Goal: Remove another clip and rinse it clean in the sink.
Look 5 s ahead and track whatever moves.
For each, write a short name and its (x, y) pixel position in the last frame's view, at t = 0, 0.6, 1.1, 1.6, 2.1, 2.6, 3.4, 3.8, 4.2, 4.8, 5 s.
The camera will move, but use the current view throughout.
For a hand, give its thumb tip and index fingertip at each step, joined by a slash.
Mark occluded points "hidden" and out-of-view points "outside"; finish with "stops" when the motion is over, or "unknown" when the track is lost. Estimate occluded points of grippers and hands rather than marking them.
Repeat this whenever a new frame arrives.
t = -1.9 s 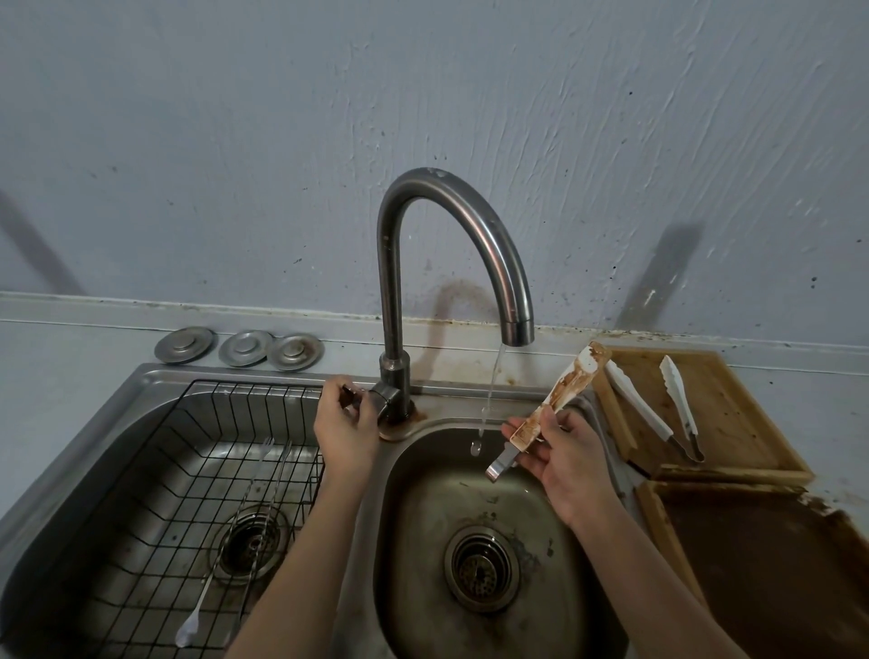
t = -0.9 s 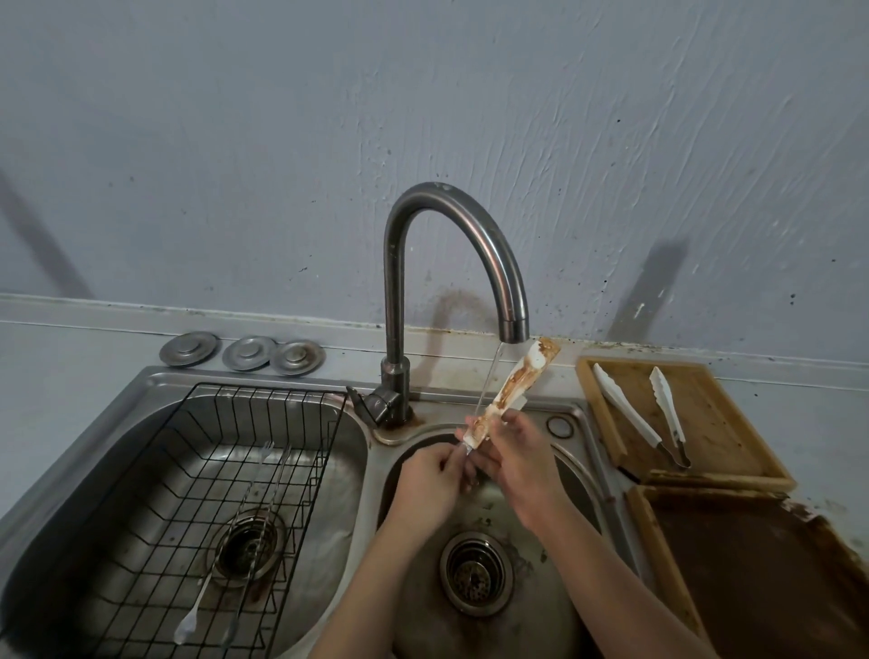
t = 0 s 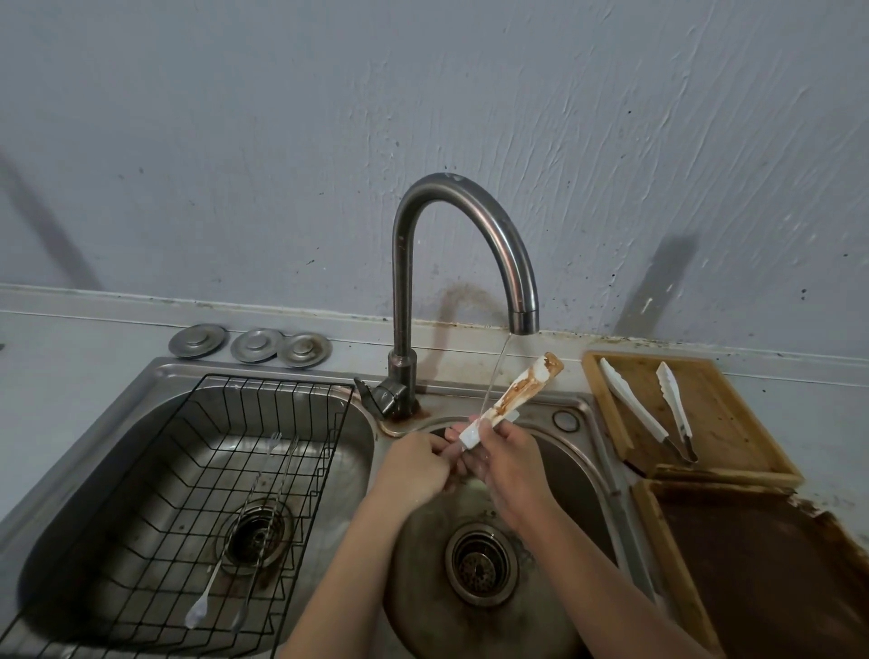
white-tipped metal tongs: (500, 412) (481, 452) (481, 459) (493, 462) (529, 486) (525, 483) (565, 454) (525, 445) (543, 443) (552, 444) (543, 446)
left hand: (463, 438)/(462, 475) (469, 463)/(481, 476) (468, 445)/(483, 454) (504, 468)/(498, 464) (451, 455)/(482, 476) (458, 454)/(472, 476) (488, 440)/(484, 425) (494, 450)/(443, 398) (451, 427)/(459, 414) (493, 430)/(479, 410) (471, 421)/(476, 408)
right hand: (477, 419)/(465, 418) (493, 444)/(480, 471) (492, 453)/(484, 479) (507, 463)/(497, 478) (542, 466)/(570, 505) (540, 467)/(567, 504) (582, 456)/(587, 470) (540, 457)/(551, 462) (565, 455)/(569, 465) (580, 458)/(584, 462) (554, 468)/(566, 460)

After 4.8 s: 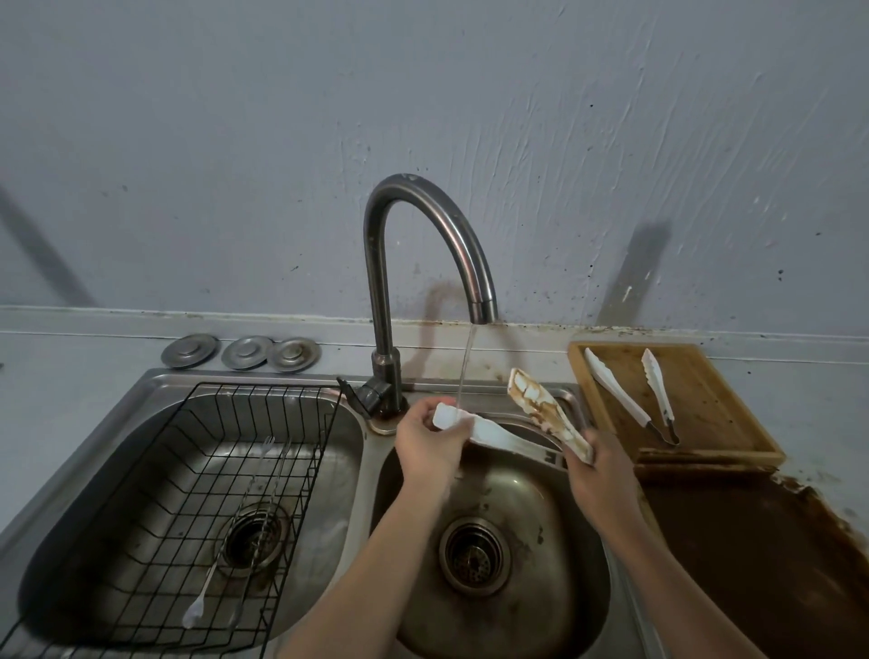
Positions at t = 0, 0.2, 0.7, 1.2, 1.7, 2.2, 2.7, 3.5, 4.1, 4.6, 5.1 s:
white-tipped metal tongs: (531, 432) (522, 435) (493, 458) (498, 476) (498, 472) (477, 438) (448, 413) (427, 418) (415, 414) (475, 402) (473, 436)
left hand: (473, 422)/(457, 403) (452, 414)/(456, 402) (423, 422)/(445, 417) (436, 424)/(439, 451) (431, 416)/(437, 446) (429, 411)/(434, 401) (400, 390)/(405, 381) (355, 383)/(361, 378) (339, 393)/(339, 377) (406, 443)/(417, 427) (395, 435)/(419, 430)
right hand: (560, 445)/(564, 449) (532, 455)/(544, 447) (518, 450)/(520, 495) (522, 460)/(535, 505) (520, 457)/(538, 502) (502, 430)/(504, 444) (461, 401)/(465, 416) (490, 407)/(471, 423) (475, 434)/(475, 399) (488, 433)/(511, 388) (492, 448)/(506, 430)

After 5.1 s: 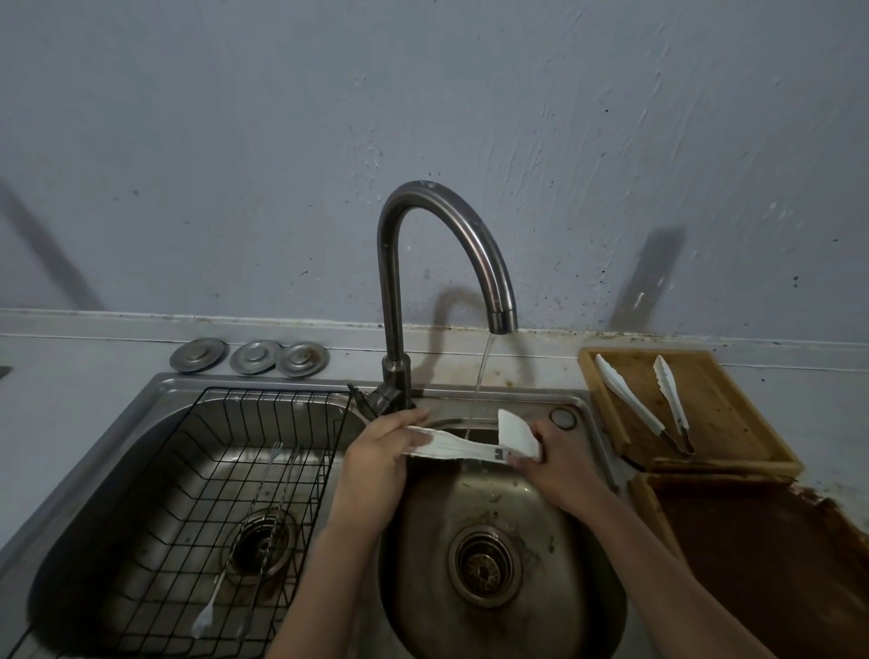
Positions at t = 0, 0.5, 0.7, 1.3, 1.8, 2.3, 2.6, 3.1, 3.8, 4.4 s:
white-tipped metal tongs: (486, 444) (513, 444) (518, 441) (504, 452) (502, 451) (475, 443) (474, 439) (466, 441) (468, 439) (488, 409)
left hand: (408, 443)/(432, 438) (462, 465)/(454, 410) (460, 453)/(459, 418) (466, 440)/(470, 422) (497, 430)/(500, 423) (428, 427)/(448, 435) (456, 450)/(481, 462) (441, 454)/(463, 462) (379, 406)/(377, 421) (370, 401)/(365, 399)
right hand: (506, 456)/(519, 438) (541, 457)/(559, 448) (541, 463)/(561, 452) (519, 423)/(505, 486) (517, 423)/(509, 488) (515, 436)/(510, 426) (480, 394)/(479, 379) (480, 398)/(479, 375) (482, 422)/(471, 466) (503, 395)/(464, 433)

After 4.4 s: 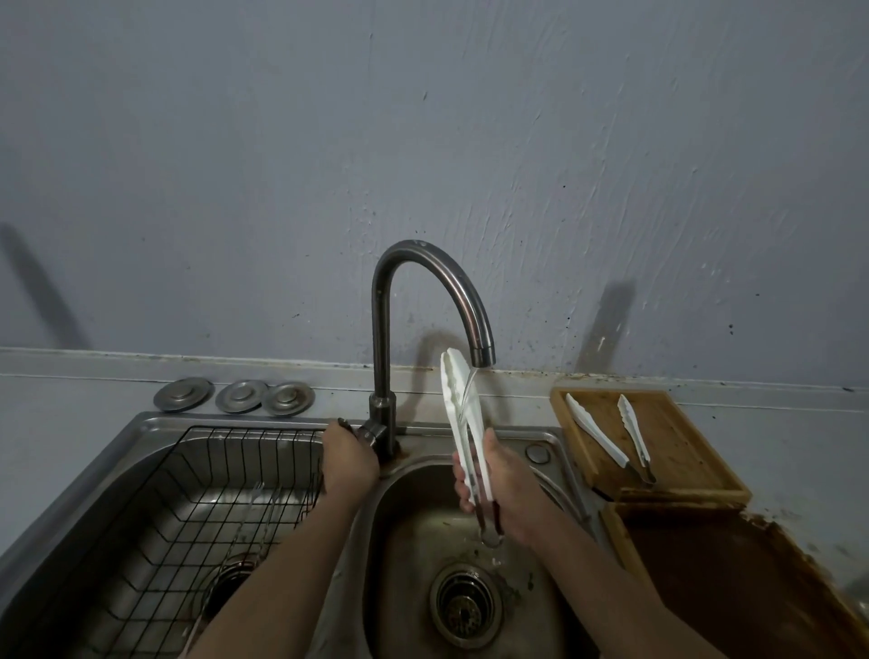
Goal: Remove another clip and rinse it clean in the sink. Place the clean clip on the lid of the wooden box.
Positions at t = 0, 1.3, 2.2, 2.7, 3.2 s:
white-tipped metal tongs: (470, 438) (506, 607) (607, 463) (655, 436) (654, 434)
left hand: (358, 436)/(353, 434) (376, 447)/(351, 423) (549, 409)/(563, 410) (593, 458)/(596, 436) (611, 435)/(595, 399)
right hand: (483, 425)/(448, 461) (519, 587)/(520, 590) (601, 481)/(629, 487) (647, 441)/(688, 433) (674, 424)/(672, 413)

